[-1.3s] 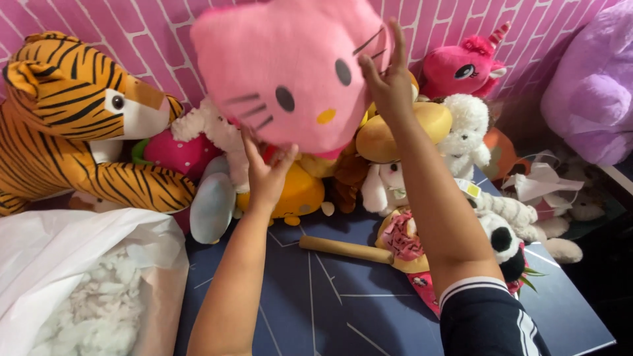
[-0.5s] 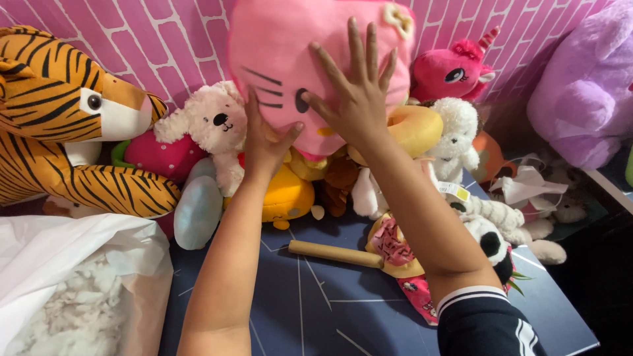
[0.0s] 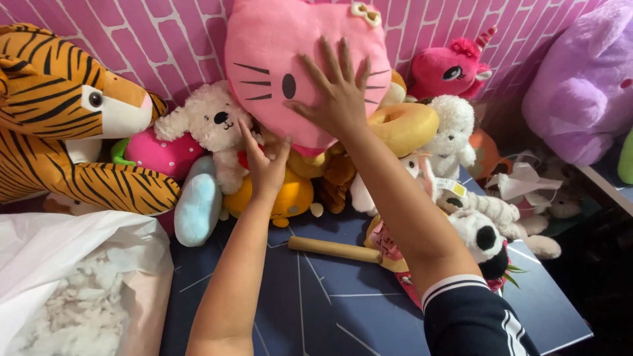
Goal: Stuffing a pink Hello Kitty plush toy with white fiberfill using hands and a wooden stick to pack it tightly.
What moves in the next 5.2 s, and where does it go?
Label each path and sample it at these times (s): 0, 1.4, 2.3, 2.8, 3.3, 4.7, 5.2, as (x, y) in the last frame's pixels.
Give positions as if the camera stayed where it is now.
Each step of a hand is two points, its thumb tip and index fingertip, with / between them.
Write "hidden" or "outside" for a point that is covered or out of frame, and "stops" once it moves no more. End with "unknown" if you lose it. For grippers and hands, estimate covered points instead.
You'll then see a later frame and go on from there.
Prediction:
pink Hello Kitty plush: (308, 67) (289, 76) (295, 93) stops
small panda plush with green leaves: (482, 245) (482, 245) (482, 245) (477, 233) (439, 231) (236, 289) (239, 289)
left hand: (290, 141)/(240, 120) (269, 145)/(252, 131) (289, 211)/(248, 188) (294, 301)/(287, 279) (262, 289)/(262, 270) (209, 285)/(222, 271) (204, 288)/(213, 311)
right hand: (282, 106)/(299, 53) (347, 68)/(381, 39) (448, 128)/(483, 84) (471, 256)/(487, 204) (433, 252)/(471, 214) (249, 273)/(240, 258) (252, 266)/(244, 260)

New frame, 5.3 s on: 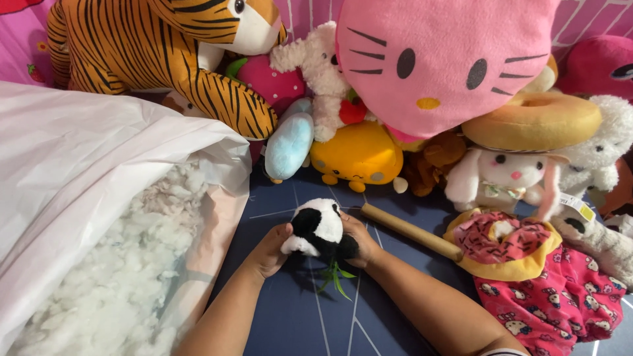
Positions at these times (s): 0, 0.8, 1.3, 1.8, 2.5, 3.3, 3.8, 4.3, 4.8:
small panda plush with green leaves: (318, 233) (320, 239) (318, 247) (313, 252) (315, 270) (311, 257) (310, 256) (313, 251) (325, 253)
left hand: (294, 216)/(287, 244) (296, 216)/(311, 215) (293, 223)/(308, 222) (300, 227)/(308, 223) (303, 252)/(304, 255) (294, 236)/(308, 237) (293, 228)/(310, 229) (293, 222)/(314, 225) (309, 257)/(316, 243)
right hand: (333, 217)/(325, 213) (349, 202)/(313, 221) (347, 207)/(314, 228) (341, 233)/(320, 225) (335, 225)/(324, 242) (335, 260)/(318, 247) (338, 262)/(324, 249) (342, 213)/(328, 230) (335, 206)/(320, 220)

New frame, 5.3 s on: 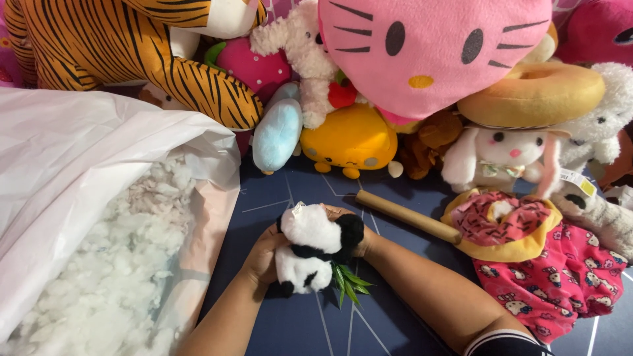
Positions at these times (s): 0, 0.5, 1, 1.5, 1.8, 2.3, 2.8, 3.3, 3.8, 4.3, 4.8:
small panda plush with green leaves: (313, 246) (313, 247) (302, 244) (306, 242) (290, 239) (311, 230) (306, 245) (321, 218) (326, 212) (319, 217) (314, 217)
left hand: (293, 238)/(297, 229) (299, 237)/(303, 230) (279, 227)/(289, 230) (274, 217)/(290, 219) (275, 209)/(290, 209) (296, 208)/(283, 194) (271, 204)/(274, 203) (311, 222)/(283, 195) (310, 219)/(302, 217) (291, 221)/(299, 214) (284, 216)/(291, 206)
right hand: (326, 196)/(311, 209) (322, 197)/(308, 206) (326, 203)/(312, 209) (329, 201)/(315, 208) (327, 217)/(306, 209) (329, 208)/(304, 215) (320, 233)/(309, 230) (324, 230)/(312, 229) (360, 242)/(347, 242) (330, 211)/(316, 214) (339, 194)/(324, 208)

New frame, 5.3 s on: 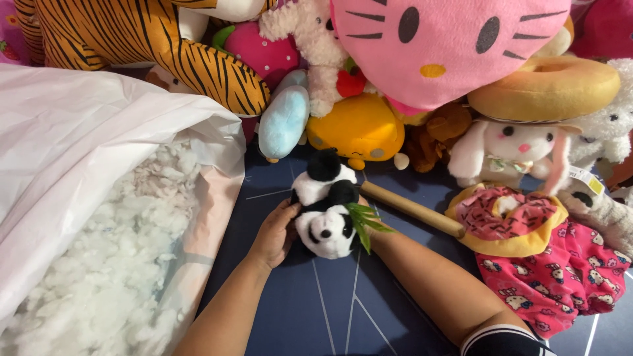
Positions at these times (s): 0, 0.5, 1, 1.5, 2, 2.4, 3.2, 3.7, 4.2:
small panda plush with green leaves: (325, 205) (340, 208) (334, 213) (303, 194) (314, 208) (328, 200) (322, 202) (329, 198) (322, 197)
left hand: (298, 206)/(305, 201) (323, 225)/(306, 189) (296, 216)/(319, 214) (295, 220)/(290, 204) (311, 223)/(309, 209) (326, 239)/(317, 204) (297, 221)/(321, 210) (323, 221)/(321, 209) (324, 223)/(313, 217)
right hand: (345, 186)/(326, 197) (372, 190)/(350, 200) (355, 175)/(330, 186) (367, 179)/(329, 177) (333, 198)/(320, 194) (347, 181)/(333, 180) (344, 215)/(321, 197) (337, 194)/(328, 190) (328, 199)/(320, 197)

